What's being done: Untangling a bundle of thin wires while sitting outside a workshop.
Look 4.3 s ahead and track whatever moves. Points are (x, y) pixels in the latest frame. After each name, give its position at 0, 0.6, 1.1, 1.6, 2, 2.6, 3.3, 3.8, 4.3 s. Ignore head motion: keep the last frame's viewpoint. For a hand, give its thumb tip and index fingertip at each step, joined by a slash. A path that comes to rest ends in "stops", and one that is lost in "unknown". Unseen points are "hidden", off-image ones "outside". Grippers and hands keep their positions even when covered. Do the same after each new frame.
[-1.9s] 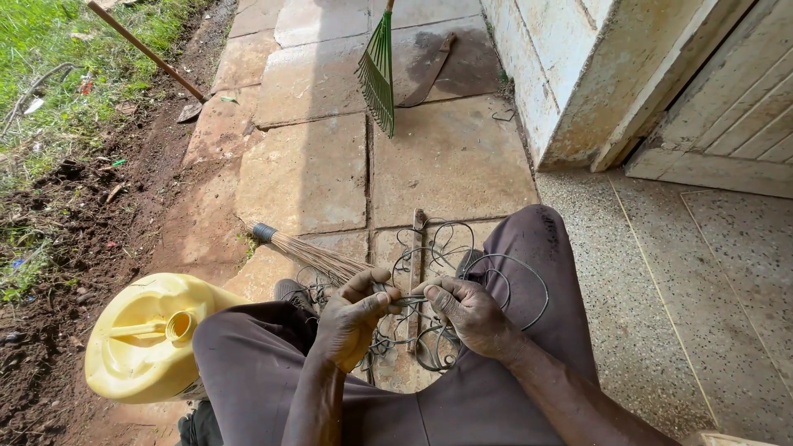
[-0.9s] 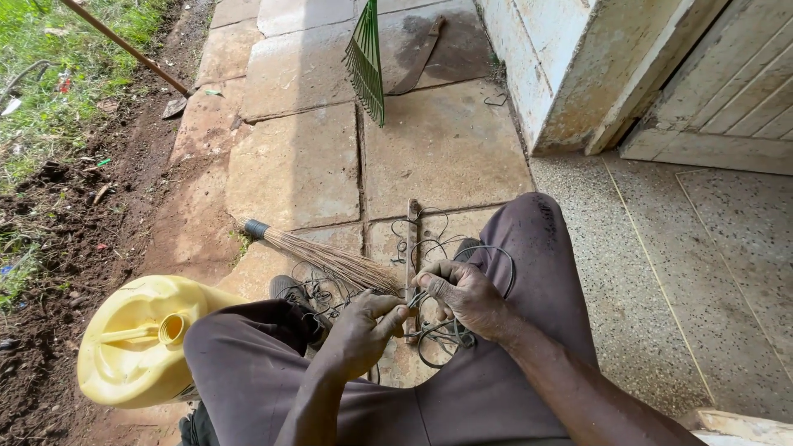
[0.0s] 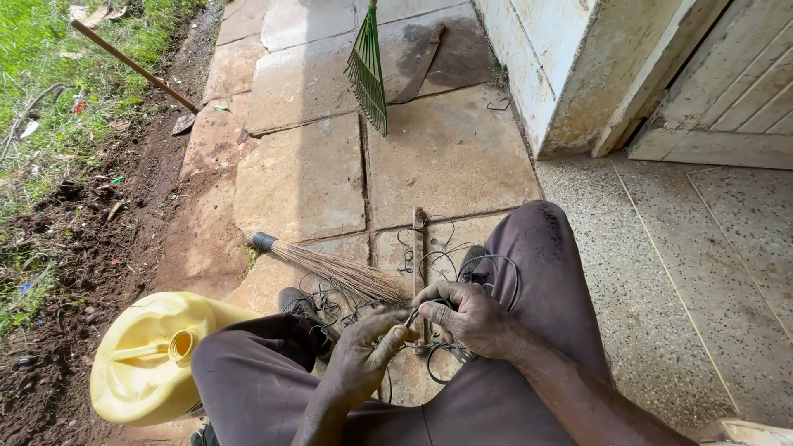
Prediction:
tangled thin black wire: (415, 316) (416, 307) (407, 323) (403, 343) (410, 352) (388, 354) (394, 335) (393, 336) (388, 320)
left hand: (404, 331)/(417, 336) (408, 314)/(417, 306) (400, 326)/(418, 339) (388, 348)/(396, 363) (391, 352)/(387, 376) (380, 360)/(360, 380) (384, 344)/(385, 323) (379, 349)/(379, 340) (375, 343)/(363, 368)
right hand: (421, 308)/(415, 310) (422, 298)/(415, 301) (417, 312)/(408, 313) (420, 342)/(400, 333) (430, 356)/(437, 361) (398, 355)/(416, 367) (405, 324)/(406, 334) (406, 332)/(390, 326) (417, 312)/(401, 293)

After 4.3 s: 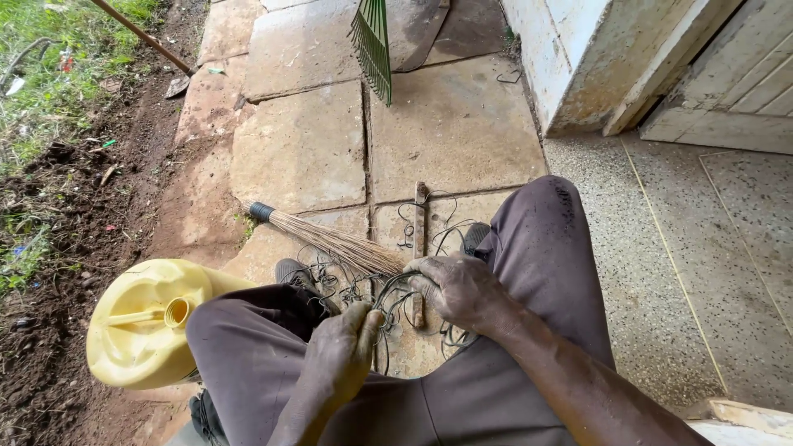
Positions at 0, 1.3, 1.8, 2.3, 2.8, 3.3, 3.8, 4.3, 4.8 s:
tangled thin black wire: (390, 291) (384, 294) (392, 303) (392, 292) (384, 303) (394, 313) (399, 331) (364, 266) (300, 166)
left hand: (377, 314)/(364, 338) (364, 320)/(366, 315) (363, 303)/(397, 333) (366, 311)/(401, 324) (387, 319)/(391, 281) (390, 324)/(398, 289) (409, 350)/(382, 326) (350, 284)/(324, 279) (303, 180)/(292, 202)
right hand: (420, 284)/(405, 265) (413, 297)/(444, 310) (415, 302)/(423, 306) (412, 291)/(417, 321) (391, 307)/(405, 348) (401, 342)/(402, 335) (417, 353)/(438, 347) (407, 200)/(396, 193) (526, 146)/(520, 142)

